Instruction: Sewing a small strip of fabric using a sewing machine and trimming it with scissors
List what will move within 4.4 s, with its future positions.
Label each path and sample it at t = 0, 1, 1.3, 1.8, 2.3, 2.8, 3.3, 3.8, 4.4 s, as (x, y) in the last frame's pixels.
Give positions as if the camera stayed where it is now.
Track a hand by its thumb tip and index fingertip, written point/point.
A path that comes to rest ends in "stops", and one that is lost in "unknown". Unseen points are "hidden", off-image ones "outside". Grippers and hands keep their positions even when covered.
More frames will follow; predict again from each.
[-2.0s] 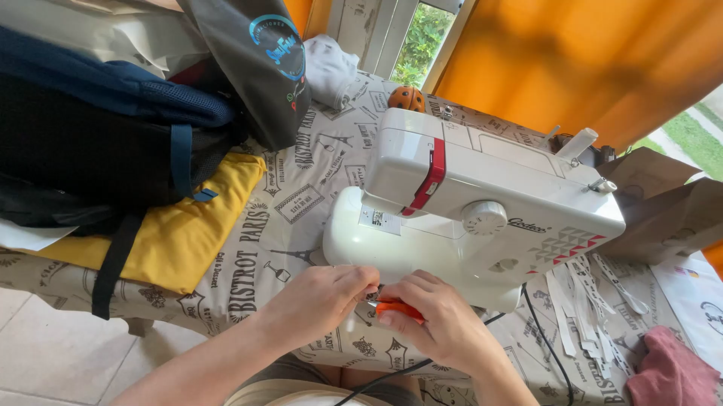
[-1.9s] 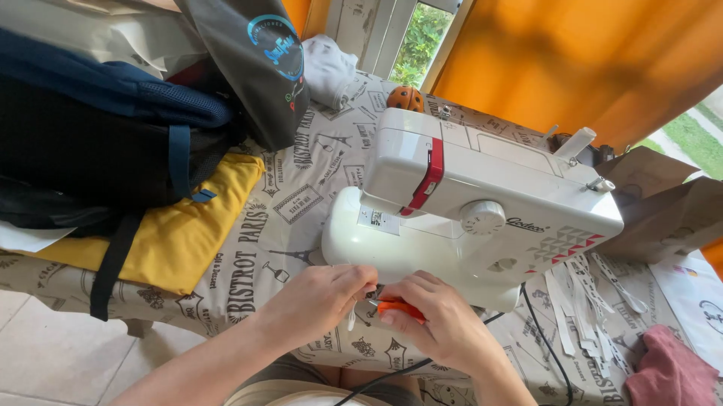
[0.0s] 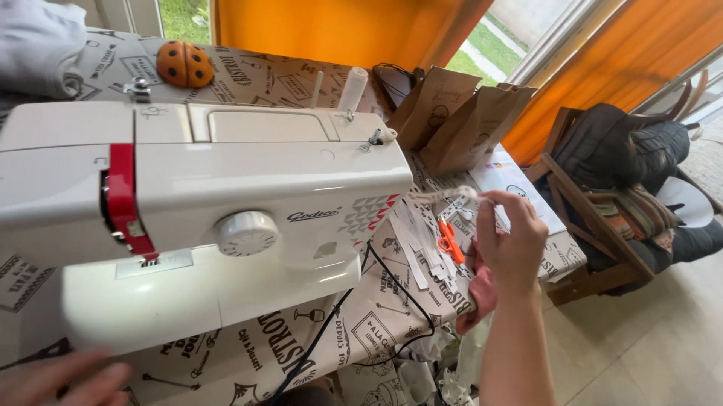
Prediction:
white printed fabric strip: (443, 195) (275, 389) outside (72, 245) outside outside (158, 397) (203, 402) (220, 384)
left hand: (122, 364)/(118, 353) outside outside (123, 279)/(115, 274) (36, 372)/outside outside outside outside outside
right hand: (487, 201)/(485, 199) (410, 260)/(416, 252) (417, 209)/(414, 219) (409, 159)/(378, 176) (329, 274)/(329, 273) outside (336, 331)/(334, 318) (255, 361)/(263, 303) (256, 338)/(270, 314)

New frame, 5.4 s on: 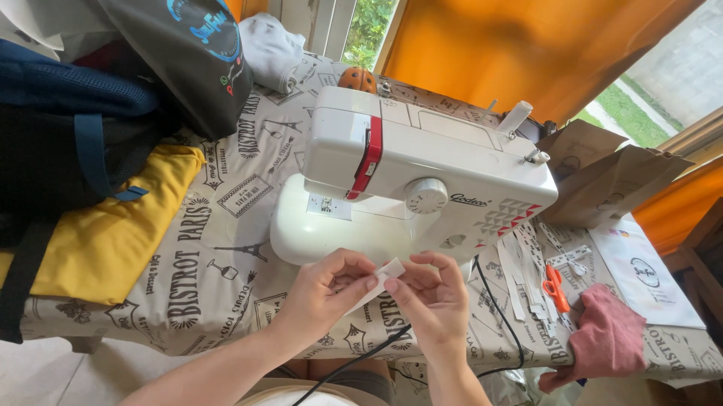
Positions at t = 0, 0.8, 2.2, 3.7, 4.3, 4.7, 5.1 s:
white printed fabric strip: (380, 281) (379, 276) (378, 285) (374, 286) (368, 284) (365, 264) (363, 261)
left hand: (374, 282)/(375, 275) (382, 286)/(385, 281) (379, 290)/(386, 294) (382, 292)/(379, 284) (355, 261)/(364, 288) (311, 259)/(315, 256) (309, 255)/(317, 247)
right hand: (390, 286)/(411, 264) (397, 276)/(408, 261) (387, 287)/(414, 274) (392, 288)/(420, 296) (397, 284)/(427, 288) (429, 273)/(456, 279) (427, 271)/(454, 275)

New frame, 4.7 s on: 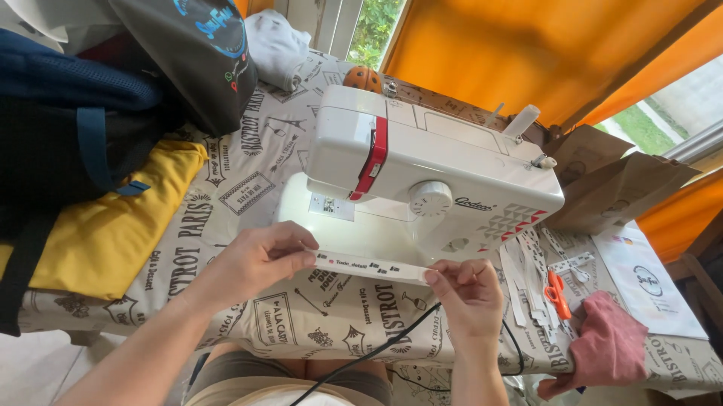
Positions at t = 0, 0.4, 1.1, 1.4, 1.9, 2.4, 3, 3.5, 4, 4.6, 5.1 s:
white printed fabric strip: (368, 267) (366, 264) (366, 295) (372, 288) (377, 282) (378, 278) (369, 283) (370, 287) (370, 287) (371, 286) (364, 291)
left hand: (313, 261)/(318, 258) (312, 257)/(320, 249) (372, 311)/(384, 270) (372, 287)/(373, 293) (371, 290)/(368, 295) (367, 286)/(370, 289) (370, 285)/(370, 290) (372, 290)/(372, 294) (374, 291)/(377, 294) (374, 294)/(378, 293) (375, 320)/(377, 280)
right hand: (432, 277)/(460, 284) (431, 275)/(457, 280) (387, 290)/(412, 293) (378, 310)/(405, 279) (399, 284)/(422, 280) (403, 281)/(430, 282) (395, 289)/(411, 271) (381, 290)/(407, 277) (381, 289)/(410, 282) (382, 290)/(414, 283) (385, 290)/(411, 288)

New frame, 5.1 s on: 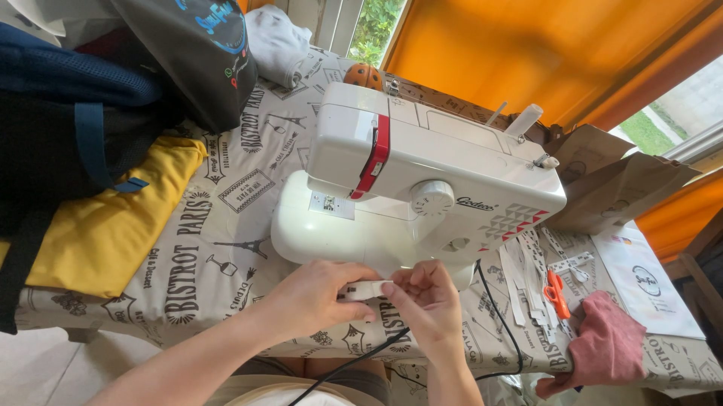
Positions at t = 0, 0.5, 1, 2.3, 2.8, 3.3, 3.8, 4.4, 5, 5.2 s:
white printed fabric strip: (366, 290) (371, 285) (368, 270) (363, 310) (353, 291) (337, 270) (344, 269) (351, 277) (337, 238) (329, 219)
left hand: (377, 319)/(379, 279) (376, 298)/(382, 273) (329, 266)/(336, 265) (292, 297)/(270, 312) (291, 295)/(291, 285) (348, 275)/(345, 273) (344, 267)/(342, 279) (349, 274)/(338, 294) (331, 232)/(327, 242) (317, 210)/(306, 220)
right hand: (387, 289)/(413, 287) (394, 284)/(420, 284) (420, 276)/(446, 282) (438, 327)/(430, 335) (418, 307)/(413, 301) (356, 271)/(380, 269) (372, 271)/(390, 260) (365, 279)/(387, 270) (345, 237)/(366, 235) (338, 219)/(357, 214)

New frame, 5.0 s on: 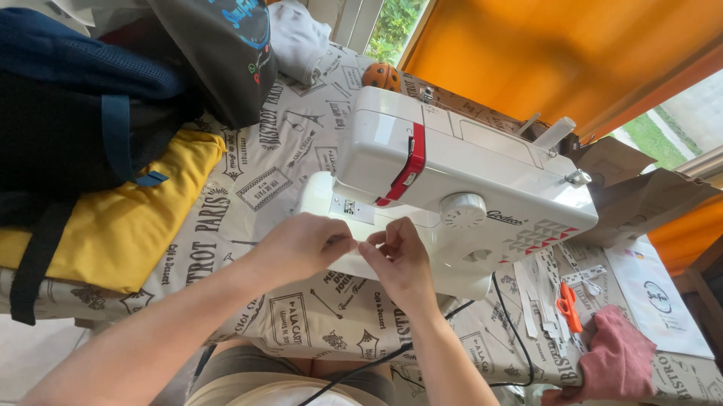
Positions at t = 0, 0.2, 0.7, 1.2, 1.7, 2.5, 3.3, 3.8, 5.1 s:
white printed fabric strip: (357, 245) (348, 224) (351, 215) (352, 216) (354, 213) (351, 211) stops
left hand: (353, 239)/(348, 249) (338, 215)/(326, 224) (335, 225)/(342, 226) (342, 237)/(348, 219) (346, 230)/(347, 215) (343, 230)/(347, 215) (338, 232)/(338, 219) stops
right hand: (365, 244)/(387, 244) (358, 225)/(376, 221) (369, 222)/(369, 250) (362, 218)/(368, 243) (375, 223)/(374, 247) (385, 212)/(386, 208) (628, 215)/(592, 191) (570, 239)/(573, 201) (462, 270)/(466, 262)

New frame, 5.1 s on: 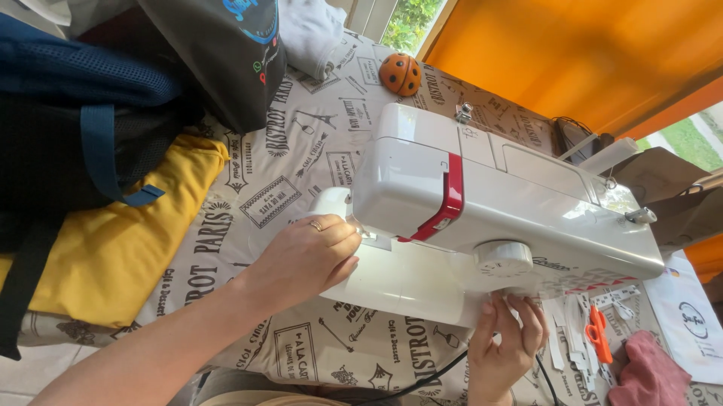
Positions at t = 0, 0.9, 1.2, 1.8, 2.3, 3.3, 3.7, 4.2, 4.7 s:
left hand: (354, 259)/(352, 244) (355, 258)/(348, 253) (355, 259)/(353, 245) (355, 262)/(354, 235) (355, 261)/(343, 244) (356, 265)/(349, 241) (354, 260)/(355, 233) (356, 258)/(347, 232) (326, 208)/(356, 200)
right hand: (492, 306)/(496, 297) (384, 281)/(386, 259) (375, 265)/(378, 239) (379, 260)/(378, 236) (490, 297)/(517, 290) (464, 293)/(479, 282) (410, 234)/(410, 237) (441, 235)/(457, 209) (445, 394)/(435, 368)

